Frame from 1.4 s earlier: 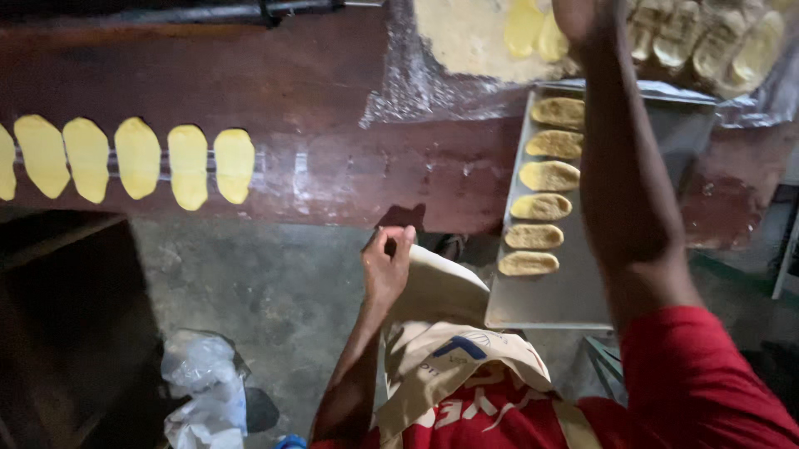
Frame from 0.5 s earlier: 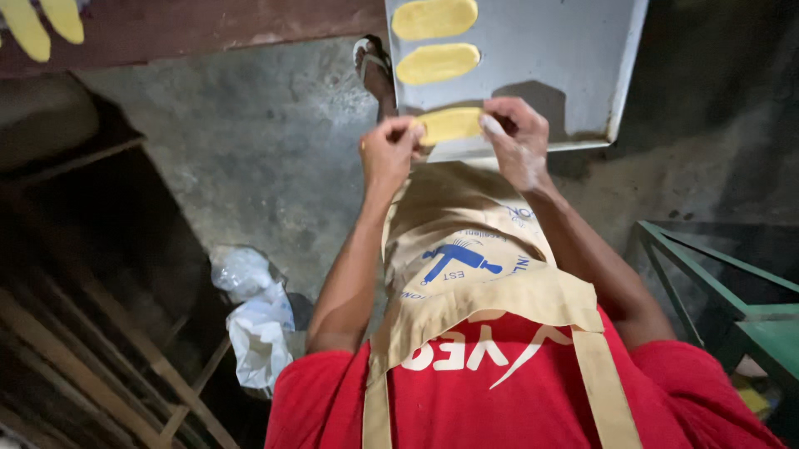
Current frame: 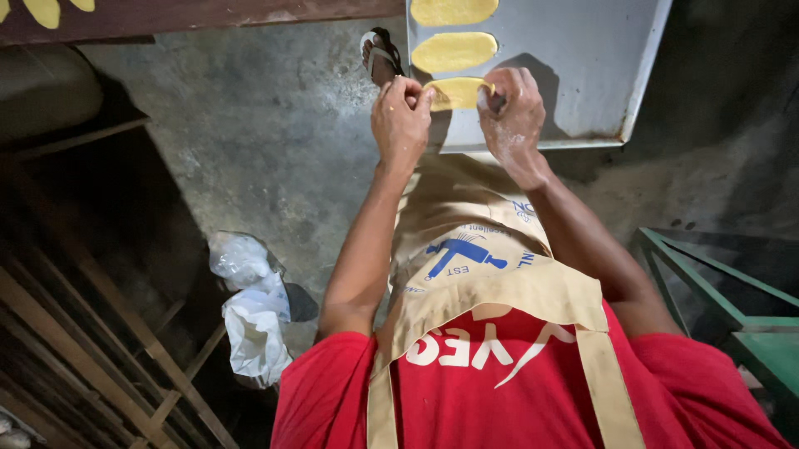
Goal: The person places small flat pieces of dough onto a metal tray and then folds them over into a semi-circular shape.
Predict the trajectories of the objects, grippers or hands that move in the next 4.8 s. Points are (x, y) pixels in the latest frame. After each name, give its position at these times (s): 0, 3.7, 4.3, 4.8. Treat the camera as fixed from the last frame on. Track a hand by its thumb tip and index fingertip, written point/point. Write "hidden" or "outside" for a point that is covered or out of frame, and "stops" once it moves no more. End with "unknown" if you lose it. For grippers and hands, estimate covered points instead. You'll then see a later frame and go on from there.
flat oval dough piece: (457, 94) hidden hidden (475, 134)
left hand: (429, 91)/(420, 99) outside outside outside

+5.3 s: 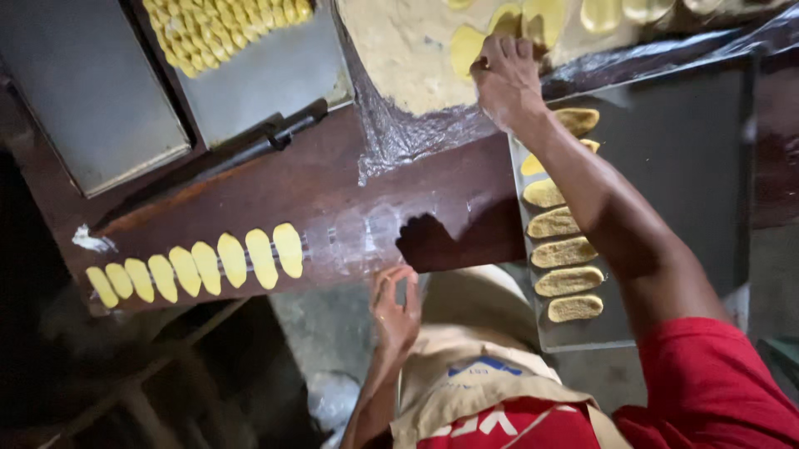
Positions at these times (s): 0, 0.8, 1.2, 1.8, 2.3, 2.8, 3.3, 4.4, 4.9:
flat oval dough piece: (576, 308) (576, 308) (576, 308) (576, 308) (576, 308) (569, 300) (570, 307) (557, 303) (561, 305)
flat oval dough piece: (503, 27) (477, 205) (570, 352) (576, 328) (572, 328) (565, 330) stops
left hand: (410, 276)/(410, 272) (453, 242)/(439, 204) (552, 346)/(544, 337) (552, 323)/(545, 321) (544, 322)/(530, 321) (550, 300)/(542, 305) (537, 300)/(532, 306) (535, 294)/(517, 292) (538, 304)/(523, 301)
right hand: (480, 83)/(484, 85) (500, 173)/(491, 175) (581, 344)/(579, 322) (595, 325)/(602, 322) (602, 322)/(614, 321) (582, 297)/(596, 293) (600, 301)/(608, 307) (579, 302)/(598, 297) (578, 166)/(584, 164)

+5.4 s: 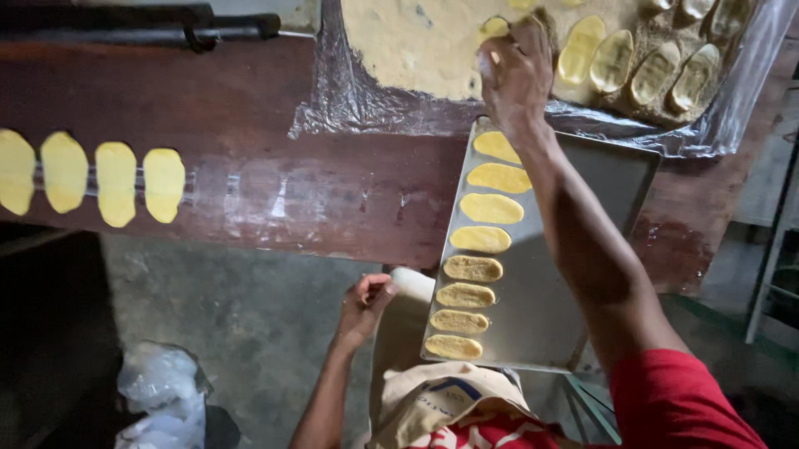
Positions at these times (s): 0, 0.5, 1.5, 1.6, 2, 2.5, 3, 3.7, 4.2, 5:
flat oval dough piece: (493, 32) (508, 39) (586, 183) (593, 173) (585, 165) (589, 163) (579, 168) stops
flat oval dough piece: hidden hidden hidden hidden hidden hidden (514, 51) (550, 223) (572, 204) (573, 200)
left hand: (392, 288)/(391, 283) (426, 233)/(420, 229) (544, 171)/(546, 168) (552, 159)/(552, 157) (549, 150)/(551, 150) (555, 153)/(555, 149) (438, 235)/(436, 227) (526, 223)/(521, 207) (543, 190)/(544, 190) (535, 190)/(535, 186)
right hand: (472, 50)/(479, 59) (517, 23)/(517, 32) (604, 183)/(604, 174) (605, 171)/(610, 164) (600, 168)/(607, 158) (616, 155)/(619, 154) (528, 70)/(528, 76) (589, 207)/(575, 198) (593, 207)/(596, 201) (605, 196)/(600, 202)

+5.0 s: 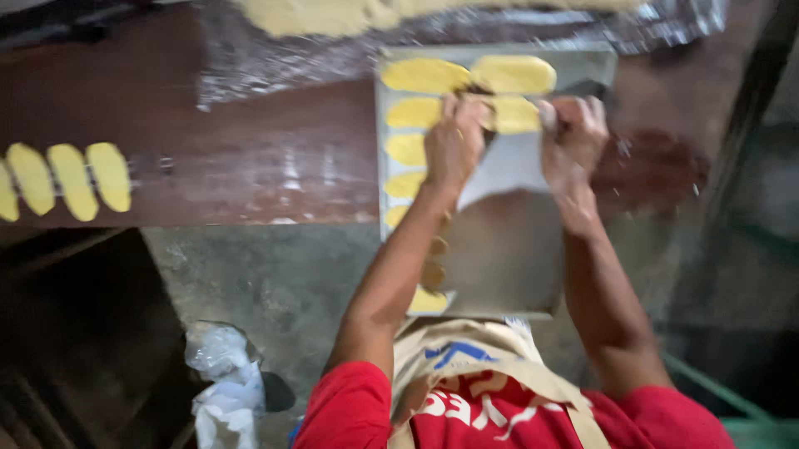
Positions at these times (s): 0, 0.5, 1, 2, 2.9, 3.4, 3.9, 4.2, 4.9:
flat oval dough piece: hidden hidden hidden outside (489, 203) (494, 154) stops
left hand: (477, 111)/(480, 108) (349, 162)/(350, 157) (322, 128)/(324, 113) (354, 203)/(357, 194) (466, 200)/(461, 189) (466, 142)/(463, 144) (463, 141)/(460, 143) (416, 148)/(429, 182) (332, 154)/(345, 153)
right hand: (540, 102)/(545, 112) outside unknown

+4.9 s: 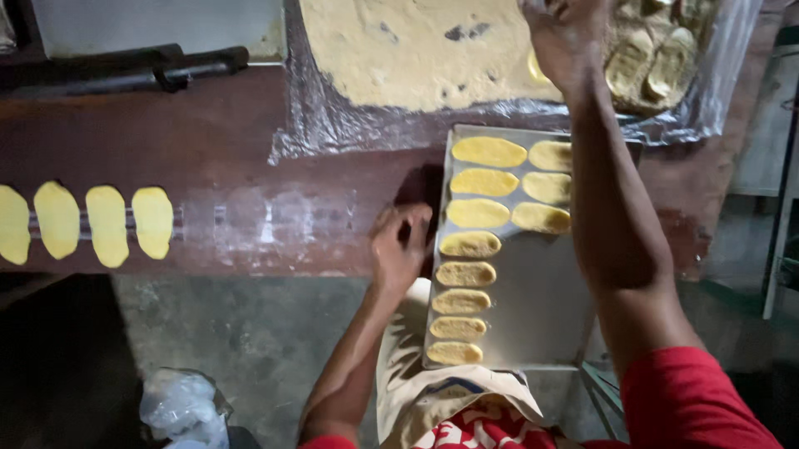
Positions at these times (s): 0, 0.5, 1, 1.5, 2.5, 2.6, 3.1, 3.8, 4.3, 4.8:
rectangular metal baking tray: (527, 249) (527, 249) (527, 249) (527, 249) (634, 250) (644, 241) (649, 211) (661, 222) stops
flat oval dough piece: hidden (495, 260) (505, 222) (658, 216) stops
flat oval dough piece: (672, 65) (672, 65) (672, 65) (672, 65) (672, 65) (672, 65) (672, 65) (658, 65) (711, 29) (640, 208)
left hand: (417, 213)/(426, 212) (507, 279)/(497, 269) (507, 234)/(506, 234) (495, 244)/(471, 236) (536, 257)/(516, 253) (549, 233)/(528, 232) (583, 219)/(543, 213) (566, 201)/(545, 189) (578, 116)/(571, 117) (619, 205)/(618, 194)
right hand: outside (544, 272)/(536, 257) (547, 239)/(553, 236) (595, 264)/(601, 263) (643, 325)/(627, 325) (649, 322)/(630, 322) (645, 300)/(625, 303) (633, 101)/(635, 99) (719, 44)/(714, 49) (646, 220)/(645, 223)

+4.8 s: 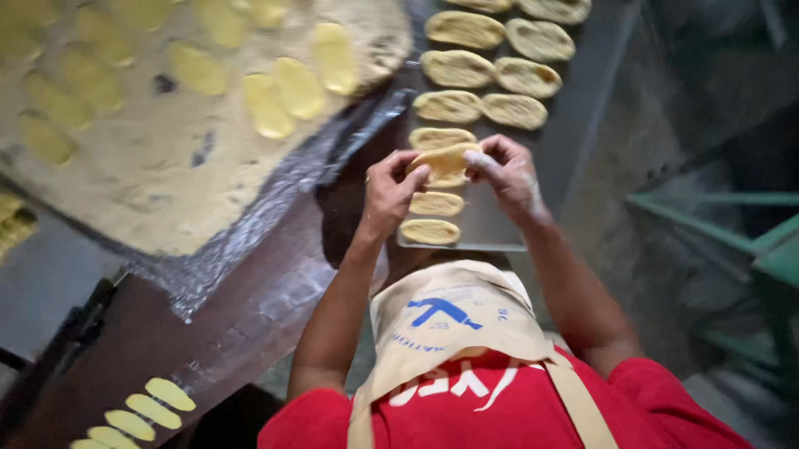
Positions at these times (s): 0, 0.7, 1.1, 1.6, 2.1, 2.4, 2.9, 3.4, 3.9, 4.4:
flat oval dough piece: (527, 77) (527, 77) (527, 77) (527, 77) (513, 122) (514, 122) (510, 125) (516, 118) stops
flat oval dough piece: (444, 160) (507, 153) stops
flat oval dough piece: (266, 105) (266, 105) (266, 105) (266, 105) (266, 105) (266, 105) (266, 105) (266, 105) (226, 140) (443, 219)
left hand: (429, 168)/(426, 154) (483, 148)/(478, 144) (482, 147)/(472, 148) (482, 138)/(477, 135) (477, 111)/(476, 107) (493, 106)/(474, 113) (480, 108)/(464, 109) (319, 243)/(316, 244) (258, 219)/(249, 220) (426, 226)/(421, 213)
right hand: (465, 157)/(472, 155) (526, 155)/(535, 162) (535, 156)/(546, 162) (541, 130)/(546, 137) (545, 126)/(554, 119) (550, 124)/(555, 127) (552, 119)/(559, 127) (292, 147)/(294, 147) (226, 153)/(225, 144) (457, 220)/(456, 202)

